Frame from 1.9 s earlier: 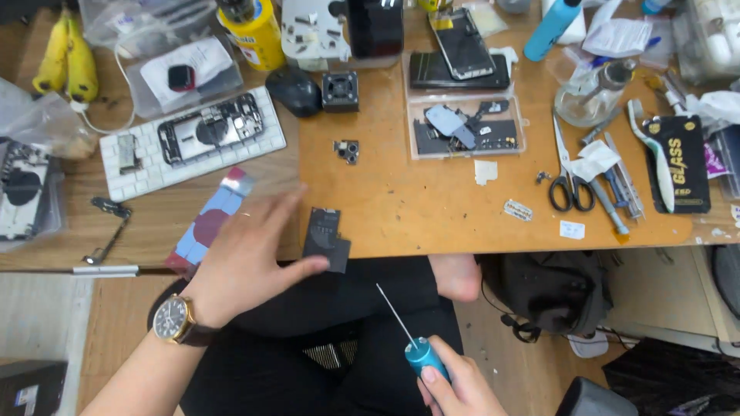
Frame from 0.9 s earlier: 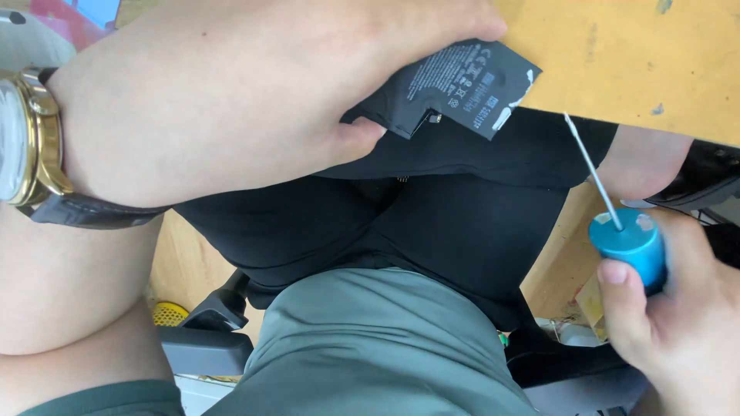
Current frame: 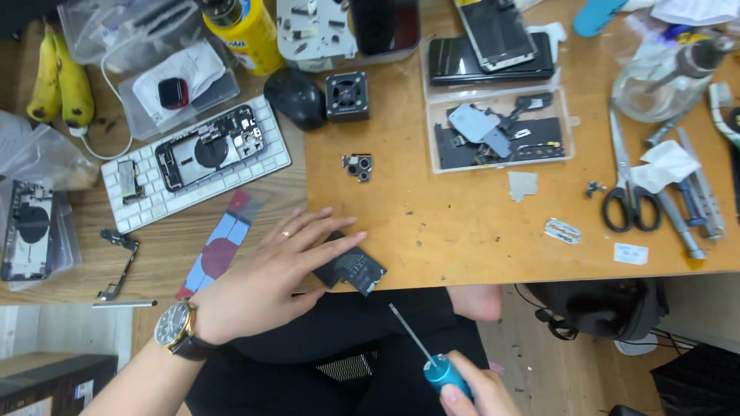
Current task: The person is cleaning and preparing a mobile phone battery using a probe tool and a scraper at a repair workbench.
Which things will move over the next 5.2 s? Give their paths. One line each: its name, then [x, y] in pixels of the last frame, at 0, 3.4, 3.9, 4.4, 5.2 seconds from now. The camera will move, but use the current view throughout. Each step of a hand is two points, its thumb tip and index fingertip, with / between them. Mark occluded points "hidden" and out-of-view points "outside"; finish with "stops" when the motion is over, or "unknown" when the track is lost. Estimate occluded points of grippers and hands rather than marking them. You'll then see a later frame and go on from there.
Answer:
black L-shaped phone battery: [350, 265] [340, 265] [340, 265] [340, 265] [343, 247]
teal-handled probe tool: [445, 377] hidden hidden [531, 413] [468, 297]

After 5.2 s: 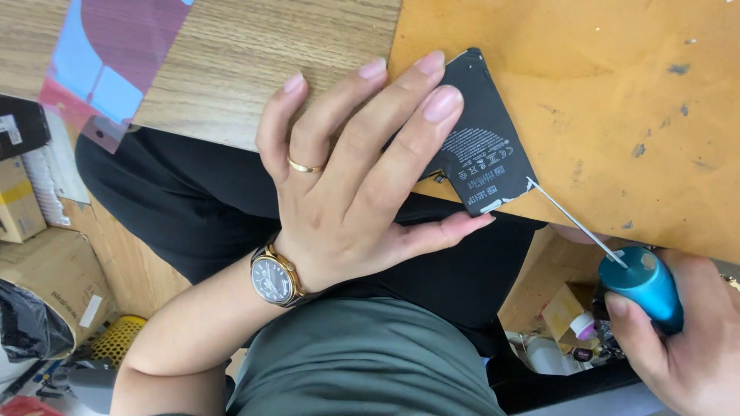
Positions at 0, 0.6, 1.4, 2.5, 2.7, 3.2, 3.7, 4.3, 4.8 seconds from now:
teal-handled probe tool: [639, 283] [639, 283] [601, 301] [574, 306] [585, 308] [592, 310] [584, 311] [578, 313] [573, 314]
left hand: [484, 220]/[443, 100] [484, 211]/[434, 100] [475, 231]/[438, 101] [481, 238]/[435, 109] [474, 238]/[438, 108] [468, 235]/[437, 106] [468, 237]/[437, 103] [471, 238]/[439, 103] [493, 236]/[380, 116]
right hand: [616, 299]/[651, 251] [614, 304]/[642, 247] [578, 313]/[614, 281] [557, 320]/[589, 289] [560, 319]/[599, 288] [561, 318]/[604, 288] [556, 322]/[597, 290] [552, 324]/[589, 295] [554, 328]/[587, 301]

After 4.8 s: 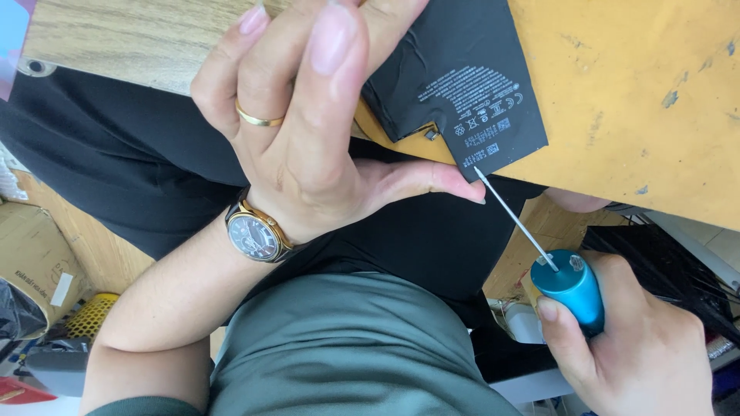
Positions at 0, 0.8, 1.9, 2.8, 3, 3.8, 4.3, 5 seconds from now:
black L-shaped phone battery: [462, 76] [589, 412] [465, 324] [401, 310] [397, 298] [391, 297] stops
teal-handled probe tool: [567, 287] outside [540, 350] [487, 330] [481, 324] [474, 326] stops
left hand: [489, 205]/[349, 41] [522, 402]/outside [468, 384]/[449, 253] [410, 345]/[424, 300] [405, 331]/[415, 285] [400, 330]/[408, 289] stops
right hand: [547, 302]/[580, 272] [543, 409]/[553, 395] [478, 353]/[502, 345] [481, 340]/[490, 312] [475, 334]/[486, 308] [468, 337]/[480, 315] stops

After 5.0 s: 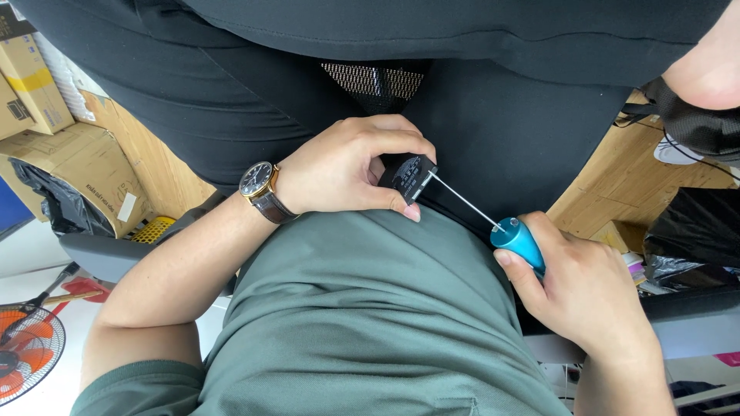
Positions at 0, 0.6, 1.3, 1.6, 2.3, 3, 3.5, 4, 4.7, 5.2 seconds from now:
teal-handled probe tool: [516, 243] [514, 243] [509, 247] [504, 249] [495, 256] [497, 256] [497, 258] stops
right hand: [504, 254]/[528, 237] [503, 255]/[527, 237] [497, 258]/[521, 243] [493, 261]/[517, 243] [485, 267]/[506, 250] [488, 267]/[508, 248] [487, 270]/[508, 253] [488, 269]/[509, 253] [486, 273]/[507, 258] [486, 274]/[508, 259]

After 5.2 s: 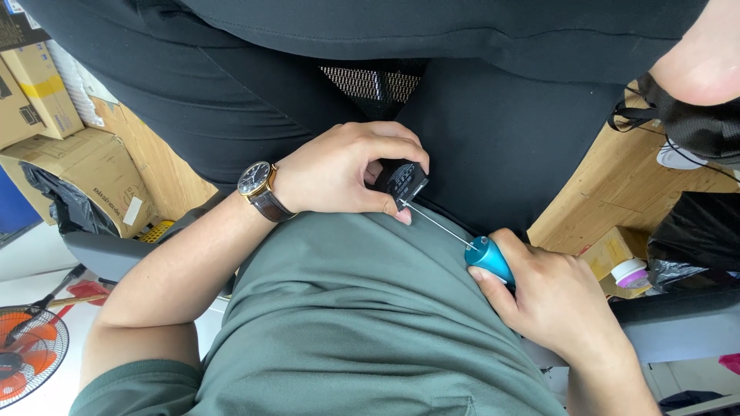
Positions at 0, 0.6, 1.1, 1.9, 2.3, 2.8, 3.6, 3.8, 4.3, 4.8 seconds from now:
black L-shaped phone battery: [402, 184] [403, 183] [403, 184] [401, 186] [400, 186] [405, 176] [409, 182] [413, 177] [405, 258] [406, 199]
teal-handled probe tool: [488, 259] [487, 260] [495, 262] [496, 255] [494, 257] [515, 254] [495, 254] [504, 264] [571, 286] [523, 321]
left hand: [405, 223]/[424, 180] [407, 226]/[425, 178] [408, 222]/[422, 181] [407, 226]/[422, 183] [405, 225]/[421, 183] [412, 226]/[438, 180] [417, 222]/[436, 176] [422, 219]/[441, 168] [357, 313]/[457, 247] [431, 245]/[437, 185]
right hand: [478, 271]/[499, 256] [477, 271]/[498, 257] [484, 274]/[502, 251] [485, 266]/[508, 249] [481, 268]/[505, 254] [503, 266]/[512, 239] [484, 265]/[506, 252] [491, 277]/[500, 249] [500, 290]/[526, 272] [450, 302]/[479, 298]

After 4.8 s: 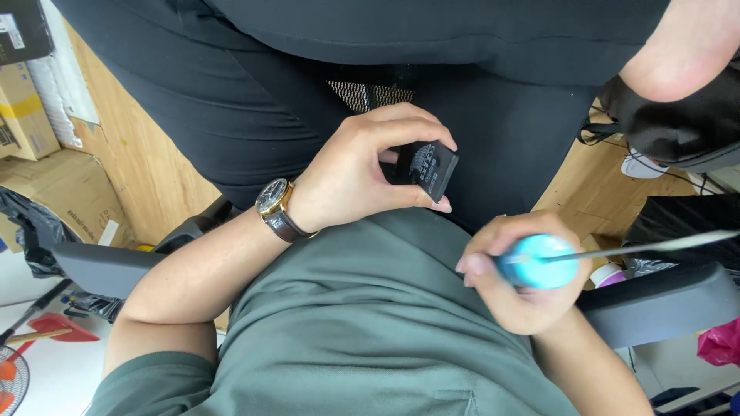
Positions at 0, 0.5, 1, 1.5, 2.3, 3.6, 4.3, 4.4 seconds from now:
black L-shaped phone battery: [425, 169] [426, 195] [453, 196] [411, 203] [374, 211] [376, 213] [384, 212] [383, 212]
teal-handled probe tool: [538, 262] [549, 211] [566, 203] [511, 241] [476, 255] stops
left hand: [449, 210]/[454, 153] [410, 241]/[477, 180] [415, 284]/[493, 122] [404, 262]/[450, 182] [364, 262]/[403, 193] [367, 264]/[405, 195] [373, 262]/[413, 194] [375, 262]/[413, 194]
right hand: [471, 255]/[497, 248] [485, 216]/[517, 203] [494, 206]/[529, 198] [513, 254]/[496, 239] [470, 267]/[476, 245] stops

